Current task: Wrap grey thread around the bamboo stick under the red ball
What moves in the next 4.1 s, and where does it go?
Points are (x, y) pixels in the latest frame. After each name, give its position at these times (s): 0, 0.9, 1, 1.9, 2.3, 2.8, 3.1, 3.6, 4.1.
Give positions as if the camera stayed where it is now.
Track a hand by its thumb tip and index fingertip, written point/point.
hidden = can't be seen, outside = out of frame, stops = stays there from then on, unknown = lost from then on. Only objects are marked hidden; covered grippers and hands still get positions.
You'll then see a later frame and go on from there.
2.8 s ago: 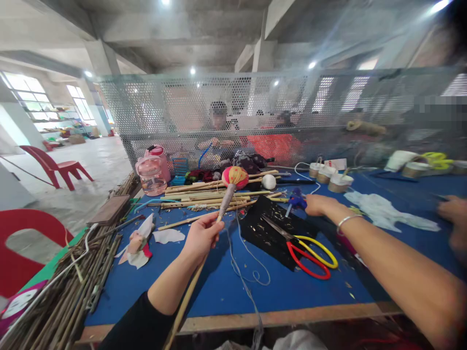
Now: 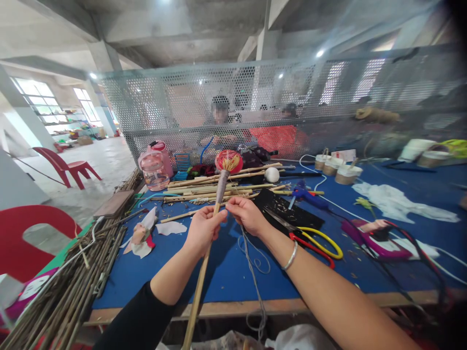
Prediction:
right hand: (225, 205)/(230, 210) (230, 199)/(233, 204) (231, 197)/(234, 202) (229, 200)/(233, 204) (234, 193)/(236, 197) (226, 201)/(228, 205) (228, 201)/(230, 205) stops

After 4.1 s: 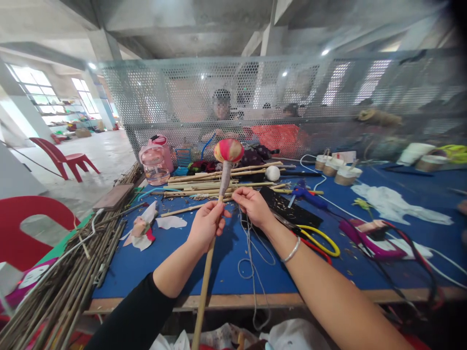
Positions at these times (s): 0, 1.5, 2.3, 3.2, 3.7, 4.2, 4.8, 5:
grey thread: (251, 257) (253, 252) (254, 252) (253, 250) (256, 245) stops
right hand: (232, 194)/(234, 199) (232, 198)/(232, 200) (231, 197)/(231, 201) (231, 197)/(231, 201) (235, 192)/(234, 195) (234, 193)/(234, 198) (228, 199)/(225, 204) (229, 199)/(228, 201)

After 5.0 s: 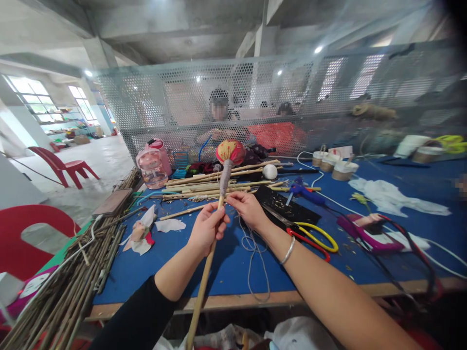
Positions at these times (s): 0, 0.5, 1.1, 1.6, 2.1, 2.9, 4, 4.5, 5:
bamboo stick with red and yellow ball: (214, 237) (213, 239) (212, 238) (214, 240) (217, 240) (217, 245) (219, 244) (213, 248) (215, 248)

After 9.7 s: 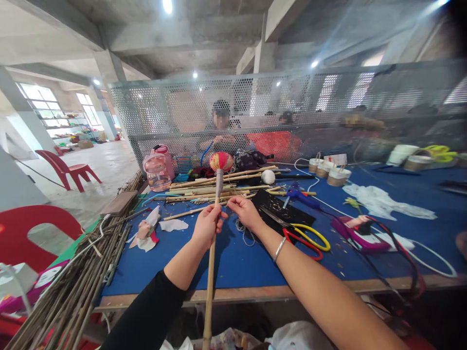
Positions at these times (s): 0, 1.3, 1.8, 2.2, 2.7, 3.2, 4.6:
bamboo stick with red and yellow ball: (213, 242) (214, 243) (216, 243) (219, 243) (222, 243) (222, 236) (217, 223)
left hand: (223, 203)/(221, 209) (227, 206)/(228, 210) (228, 207)/(230, 213) (230, 208)/(236, 216) (224, 201)/(232, 211) (237, 214)/(230, 224) (228, 208)/(223, 218)
right hand: (228, 203)/(228, 207) (228, 202)/(229, 206) (228, 202)/(228, 206) (232, 202)/(229, 188) (232, 204)/(232, 201) (232, 200)/(231, 198) (228, 197)/(232, 204)

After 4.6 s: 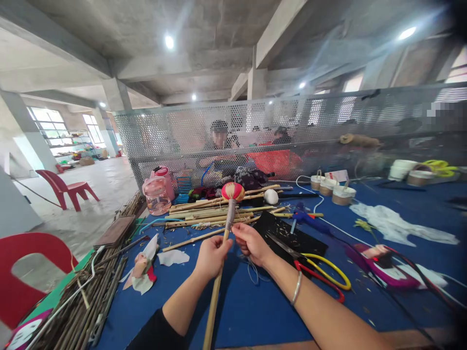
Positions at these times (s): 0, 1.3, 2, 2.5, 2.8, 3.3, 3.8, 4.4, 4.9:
bamboo stick with red and yellow ball: (221, 258) (226, 267) (222, 279) (223, 280) (224, 280) (223, 281) (224, 281) stops
left hand: (233, 239)/(227, 251) (237, 243)/(232, 249) (239, 247)/(231, 251) (233, 238)/(234, 247) (235, 240)/(230, 250) (240, 245)/(231, 250) (236, 242)/(235, 253) (236, 242)/(232, 250) (239, 246)/(237, 253)

